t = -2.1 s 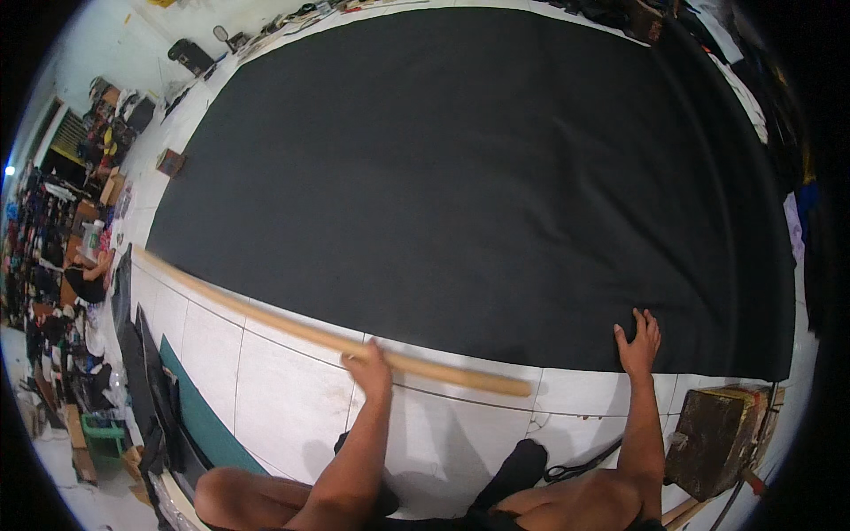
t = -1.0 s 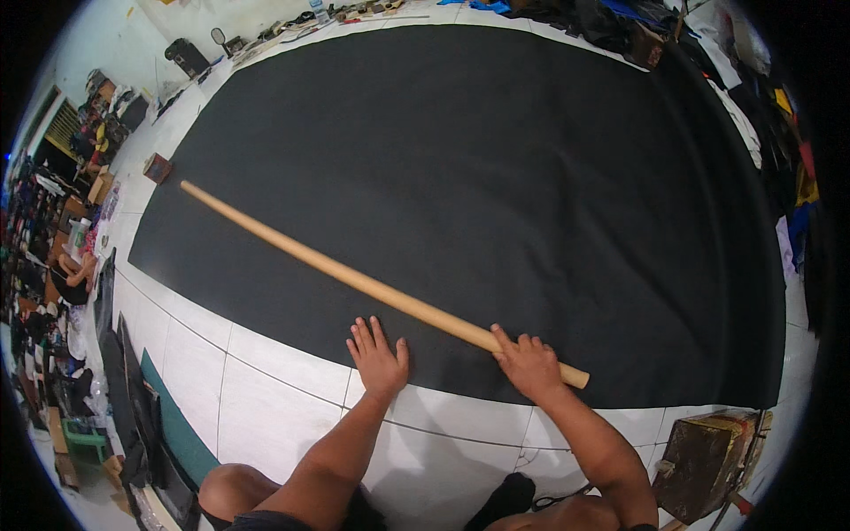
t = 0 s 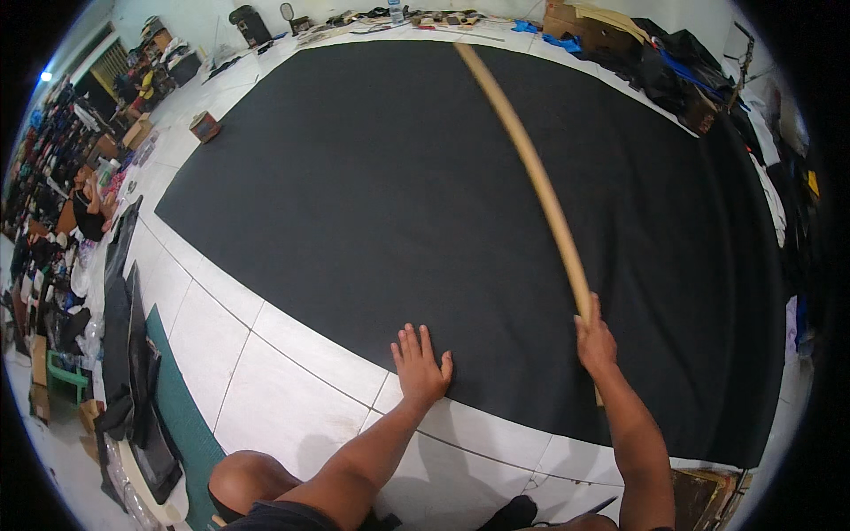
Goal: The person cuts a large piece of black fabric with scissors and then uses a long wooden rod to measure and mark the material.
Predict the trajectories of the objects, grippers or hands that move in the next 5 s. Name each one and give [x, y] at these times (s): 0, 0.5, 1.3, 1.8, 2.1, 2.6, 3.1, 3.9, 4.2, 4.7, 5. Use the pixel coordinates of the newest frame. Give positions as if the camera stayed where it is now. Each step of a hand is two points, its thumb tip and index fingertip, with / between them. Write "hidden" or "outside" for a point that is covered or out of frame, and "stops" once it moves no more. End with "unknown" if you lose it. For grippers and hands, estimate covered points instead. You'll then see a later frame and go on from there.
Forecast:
long tan wooden rod: [551, 206] [315, 290] [572, 230] [629, 246] [405, 277] [350, 421] stops
black-handled scissors: [591, 511] [591, 511] [591, 511] [591, 511] [591, 511] [591, 511] [598, 526] [585, 488] [592, 482] [593, 472] [595, 469]
left hand: [446, 354]/[421, 328] [454, 358]/[431, 335] [449, 355]/[424, 328] [444, 345]/[417, 319] [379, 324]/[374, 321] [319, 387]/[289, 391] [535, 431]/[551, 413] [541, 431]/[549, 418] [543, 432]/[551, 419] [544, 430]/[546, 427] [542, 430]/[544, 428]
right hand: [580, 319]/[597, 294] [433, 344]/[424, 313] [601, 416]/[621, 393] [599, 420]/[623, 399] [505, 455]/[514, 428] [536, 484]/[546, 479] outside [527, 504]/[516, 509] [516, 496]/[510, 500] [515, 487]/[509, 494] [517, 482]/[512, 490]

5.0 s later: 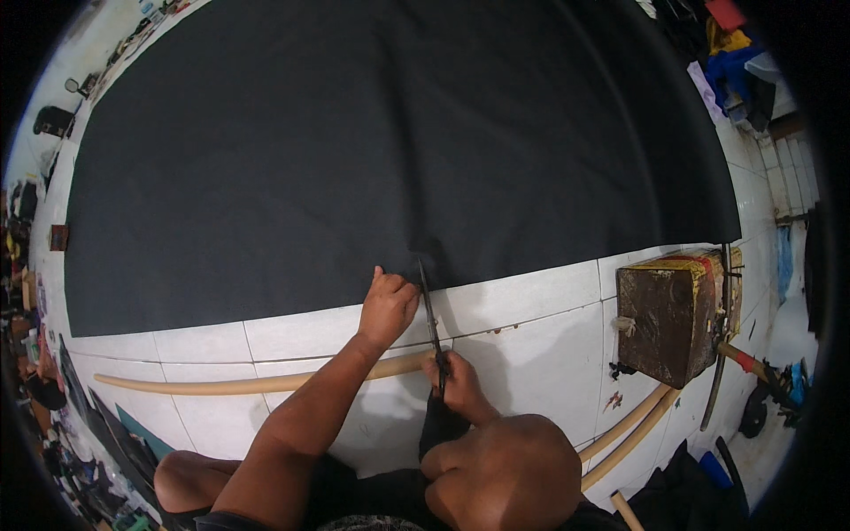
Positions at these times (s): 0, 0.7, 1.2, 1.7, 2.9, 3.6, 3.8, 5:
black-handled scissors: [433, 328] [426, 282] [421, 255] [414, 209] [391, 94] [370, 51] [387, 49] outside
left hand: [414, 295]/[414, 293] [410, 311]/[414, 287] [405, 319]/[412, 288] [407, 326]/[411, 288] [422, 324]/[426, 289] [427, 323]/[419, 278] [403, 170]/[374, 136] [403, 177]/[366, 144]
right hand: [423, 363]/[431, 371] [417, 321]/[430, 332] [413, 283]/[423, 306] [400, 239]/[414, 266] [382, 138]/[396, 165] [358, 74]/[368, 97] [371, 75]/[380, 98] [362, 29]/[375, 47]

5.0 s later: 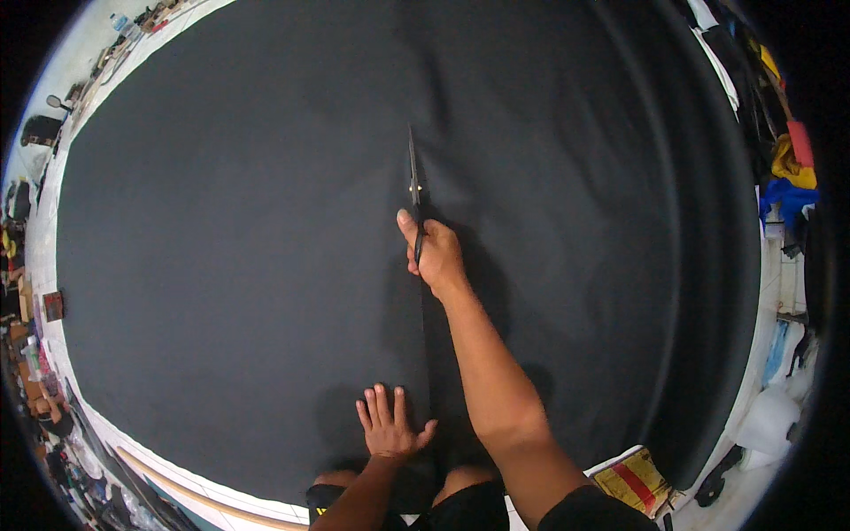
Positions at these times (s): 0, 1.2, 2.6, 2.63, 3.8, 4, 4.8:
black-handled scissors: [416, 190] [406, 99] outside outside [525, 287] [548, 295] [516, 513]
left hand: [432, 421]/[397, 389] [376, 133]/[347, 108] [382, 168]/[353, 142] [383, 168]/[353, 143] [351, 130]/[324, 106] [357, 312]/[355, 288] outside/[291, 514]
right hand: [400, 217]/[417, 249] [393, 154]/[412, 181] outside/[398, 6] outside/[398, 2] [499, 318]/[534, 305] [502, 318]/[536, 305] [488, 500]/[494, 497]

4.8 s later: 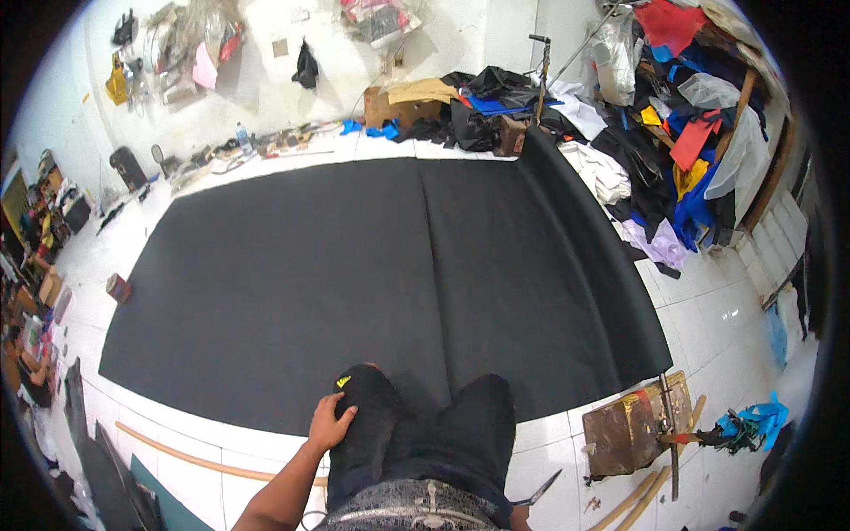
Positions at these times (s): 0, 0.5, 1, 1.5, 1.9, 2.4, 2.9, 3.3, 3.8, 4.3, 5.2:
large black fabric on a roll: [525, 272] [525, 272] [547, 284] [535, 251] [548, 216] [533, 204] [480, 190] [414, 169] [274, 165] [238, 183] [154, 225]
left hand: [355, 409]/[341, 392] [367, 457]/[357, 419] [411, 522]/[410, 488] [569, 228]/[555, 245] [620, 210]/[609, 211] [458, 118]/[465, 135] [360, 122]/[358, 137] [295, 98]/[294, 113] [200, 134]/[204, 147] [155, 145]/[160, 150] [109, 161]/[114, 161]
right hand: [507, 501]/[513, 502] [477, 427]/[491, 410] [566, 384]/[557, 390] [632, 337]/[623, 340] [629, 228]/[635, 222] [571, 141]/[567, 146] [341, 307]/[356, 333] [203, 297]/[213, 313] [107, 277]/[115, 294] [86, 262]/[89, 269] [49, 255]/[52, 258]

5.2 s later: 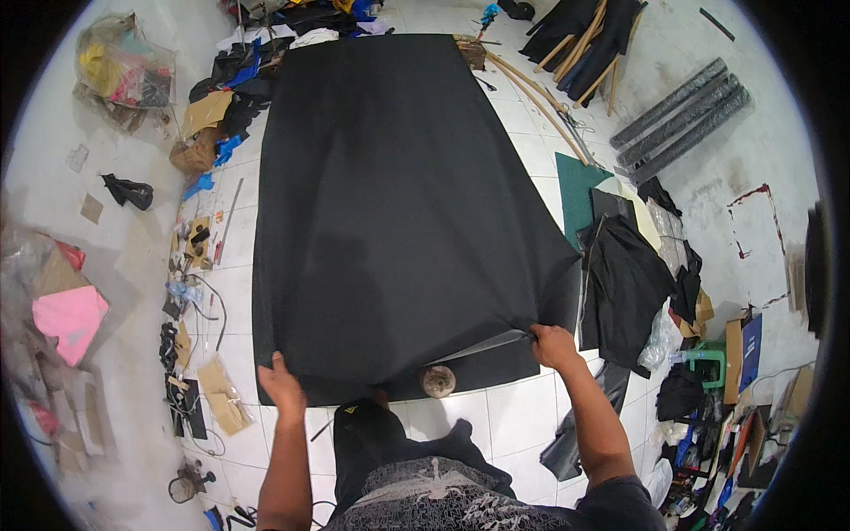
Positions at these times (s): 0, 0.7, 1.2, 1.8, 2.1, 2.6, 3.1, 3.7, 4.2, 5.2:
large black fabric on a roll: [392, 199] [449, 299] [428, 315] [400, 305] [386, 292] [400, 302] [419, 305] [443, 320] [449, 318] [424, 347]
red concrete-filled can weight: [438, 381] [438, 381] [438, 381] [438, 381] [434, 378] [432, 392] [437, 422] stops
left hand: [276, 352]/[274, 343] [315, 478]/[314, 467] [362, 388]/[359, 384] [350, 378]/[350, 387] [357, 373]/[363, 379] [352, 375]/[358, 380] [359, 381]/[359, 389] [356, 389]/[353, 396] [351, 392]/[350, 398] [324, 396]/[323, 403]
right hand: [536, 341]/[530, 330] [529, 443]/[525, 435] [510, 373]/[504, 360] [507, 366]/[505, 353] [439, 386]/[441, 371] [433, 404]/[436, 396] [436, 430]/[435, 418] [502, 376]/[504, 379] [537, 361]/[540, 363] [546, 359]/[551, 360]

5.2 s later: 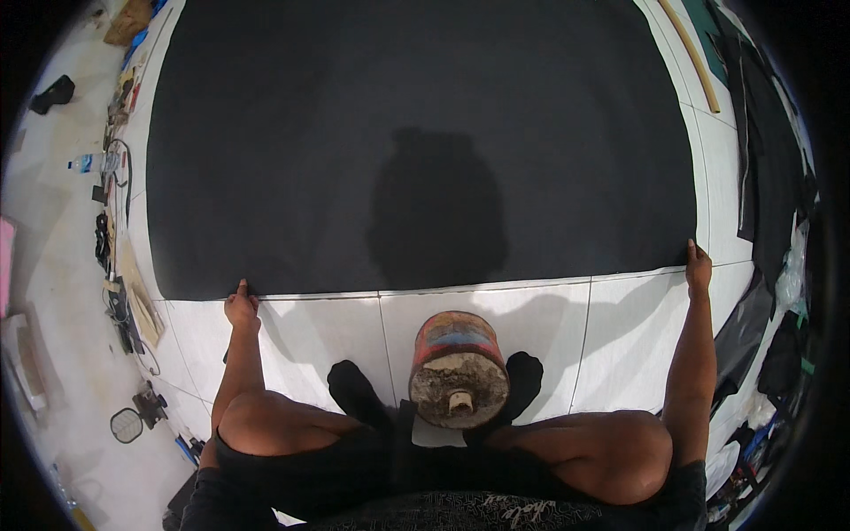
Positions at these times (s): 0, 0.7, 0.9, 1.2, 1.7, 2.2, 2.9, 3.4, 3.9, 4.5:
large black fabric on a roll: [418, 126] [406, 119] [361, 19] stops
red concrete-filled can weight: [458, 372] [458, 372] [458, 372] [459, 369] [497, 280] [491, 237] [491, 237] hidden hidden hidden
left hand: [242, 278]/[241, 291] [330, 292]/[328, 270] [333, 292]/[331, 268] [337, 288]/[334, 263] [338, 289]/[336, 256] [336, 287]/[327, 250] [270, 502]/[249, 410] unknown
right hand: [691, 237]/[691, 243] [689, 231]/[700, 234] [501, 353]/[498, 322] [475, 406]/[465, 388] [502, 312]/[519, 291] [511, 332]/[523, 282] [770, 446]/[759, 456] unknown

